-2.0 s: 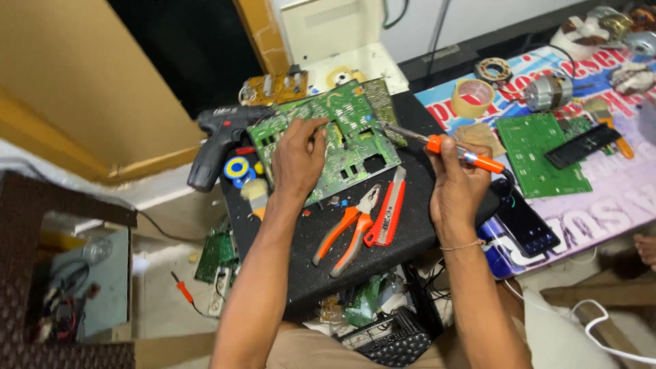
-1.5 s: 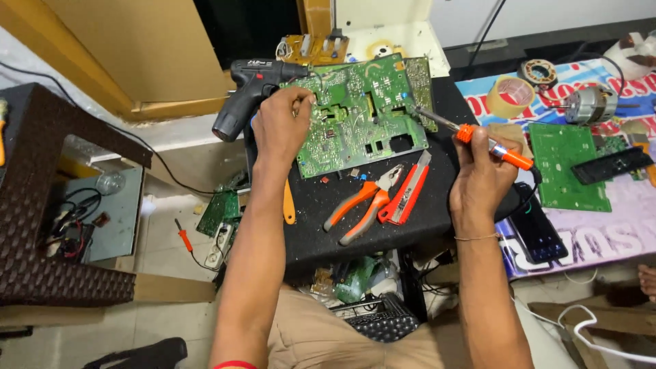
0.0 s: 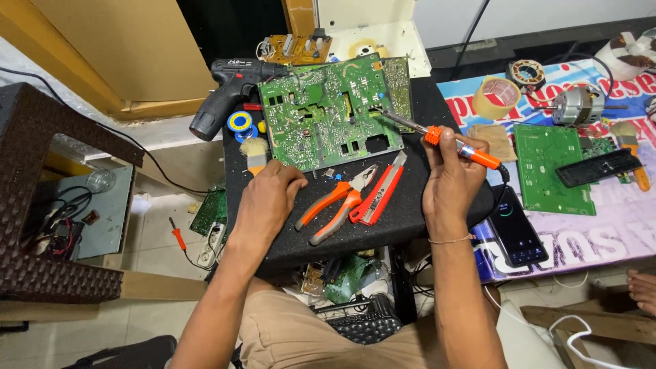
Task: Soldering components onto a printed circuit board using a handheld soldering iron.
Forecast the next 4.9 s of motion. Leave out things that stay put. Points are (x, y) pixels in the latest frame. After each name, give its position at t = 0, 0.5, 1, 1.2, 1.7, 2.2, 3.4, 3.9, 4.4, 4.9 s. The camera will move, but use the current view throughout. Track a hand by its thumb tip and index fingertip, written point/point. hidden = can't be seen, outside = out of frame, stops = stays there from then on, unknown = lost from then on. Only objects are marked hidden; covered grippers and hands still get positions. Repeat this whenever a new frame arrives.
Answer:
orange soldering iron: (447, 141) (446, 141) (444, 141) (445, 140) (446, 140) (453, 138) (446, 140) (427, 137) (432, 113) (397, 97)
thin piece of solder wire: hidden hidden hidden hidden hidden (354, 106) (325, 111) (329, 118) (325, 112) (323, 109)
left hand: (302, 183)/(301, 182) (300, 184)/(286, 183) (303, 179)/(303, 177) (299, 179)/(307, 181) (300, 146)/(309, 145) (344, 111)/(353, 103) (321, 104)/(318, 95) (328, 112)/(328, 103) (321, 105)/(322, 98) (318, 104)/(321, 99)
right hand: (448, 131)/(458, 141) (447, 130)/(457, 140) (447, 131)/(456, 139) (447, 129)/(457, 139) (448, 129)/(459, 138) (456, 128)/(465, 139) (447, 127)/(456, 137) (415, 135)/(433, 132) (436, 101)/(442, 105) (396, 78)/(404, 86)

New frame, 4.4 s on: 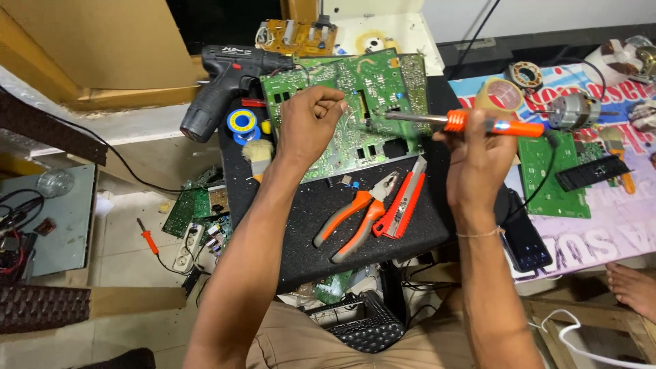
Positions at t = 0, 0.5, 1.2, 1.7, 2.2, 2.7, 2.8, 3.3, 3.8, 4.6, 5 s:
orange soldering iron: (472, 122) (436, 103) (428, 113) (426, 113) (423, 112) (422, 112) (422, 112) (421, 113) (420, 114) (416, 115) (414, 118)
right hand: (480, 110)/(480, 113) (438, 82)/(442, 91) (430, 91)/(437, 97) (432, 92)/(439, 98) (422, 94)/(433, 101) (421, 95)/(432, 100) (421, 95)/(432, 101) (420, 96)/(431, 102) (420, 97)/(431, 103) (415, 98)/(428, 105) (413, 103)/(424, 106)

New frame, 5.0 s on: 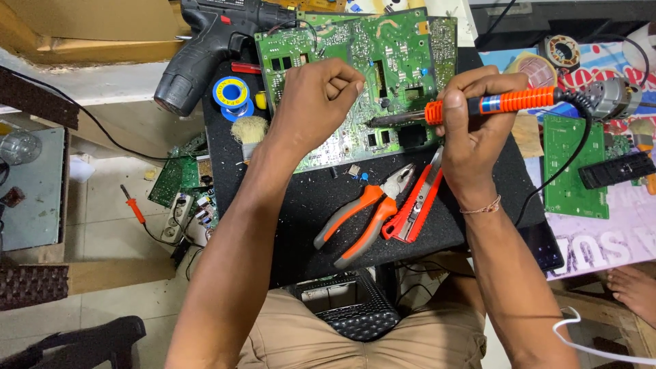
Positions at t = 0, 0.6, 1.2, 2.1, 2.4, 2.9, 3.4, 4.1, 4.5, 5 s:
orange soldering iron: (455, 109) (454, 106) (456, 110) (456, 111) (458, 110) (459, 96) (459, 97) (466, 97) stops
right hand: (457, 89)/(471, 94) (455, 85)/(469, 96) (443, 98)/(468, 95) (445, 96)/(466, 99) (447, 96)/(469, 98) (442, 95)/(461, 80) (446, 100)/(455, 75) (458, 95)/(467, 82) stops

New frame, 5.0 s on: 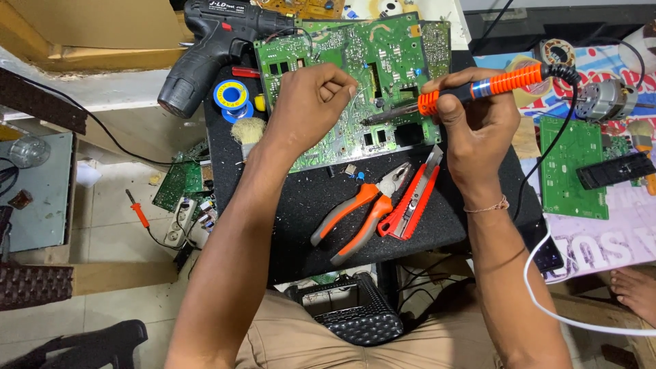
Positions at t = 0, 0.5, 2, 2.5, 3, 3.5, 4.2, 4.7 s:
orange soldering iron: (451, 95) (448, 98) (455, 102) (449, 103) (446, 105) (440, 109) (447, 105) (448, 105)
right hand: (442, 94)/(451, 84) (438, 96)/(448, 85) (447, 94)/(460, 89) (440, 96)/(454, 90) (433, 100)/(451, 93) (424, 110)/(443, 97) (429, 101)/(447, 93) (430, 99)/(447, 93)

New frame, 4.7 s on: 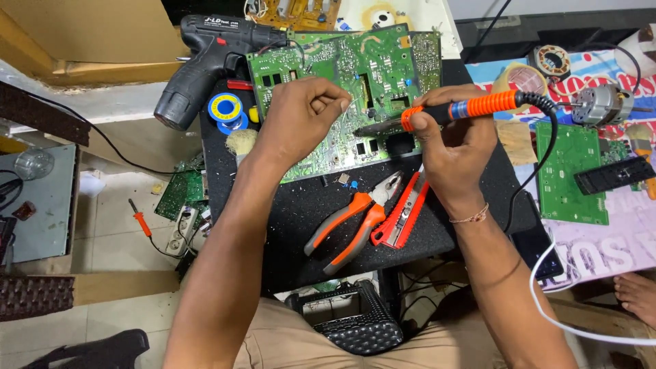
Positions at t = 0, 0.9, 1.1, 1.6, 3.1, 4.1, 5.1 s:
thin piece of solder wire: (344, 113) (348, 128) stops
left hand: (340, 105)/(348, 98) (340, 123)/(348, 124) stops

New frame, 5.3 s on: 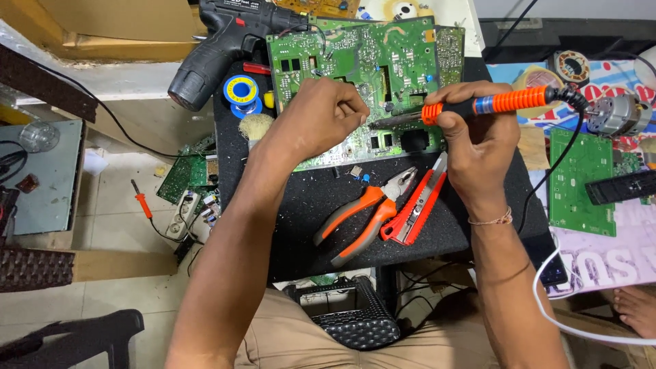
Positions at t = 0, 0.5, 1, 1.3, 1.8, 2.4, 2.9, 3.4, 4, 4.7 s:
right hand: (442, 106)/(453, 97) (441, 99)/(458, 97) (439, 105)/(456, 98) (441, 106)/(462, 95) (436, 104)/(467, 78) (437, 109)/(457, 94) (447, 105)/(467, 86) (449, 104)/(469, 84) (453, 104)/(472, 83) (455, 102)/(472, 86)

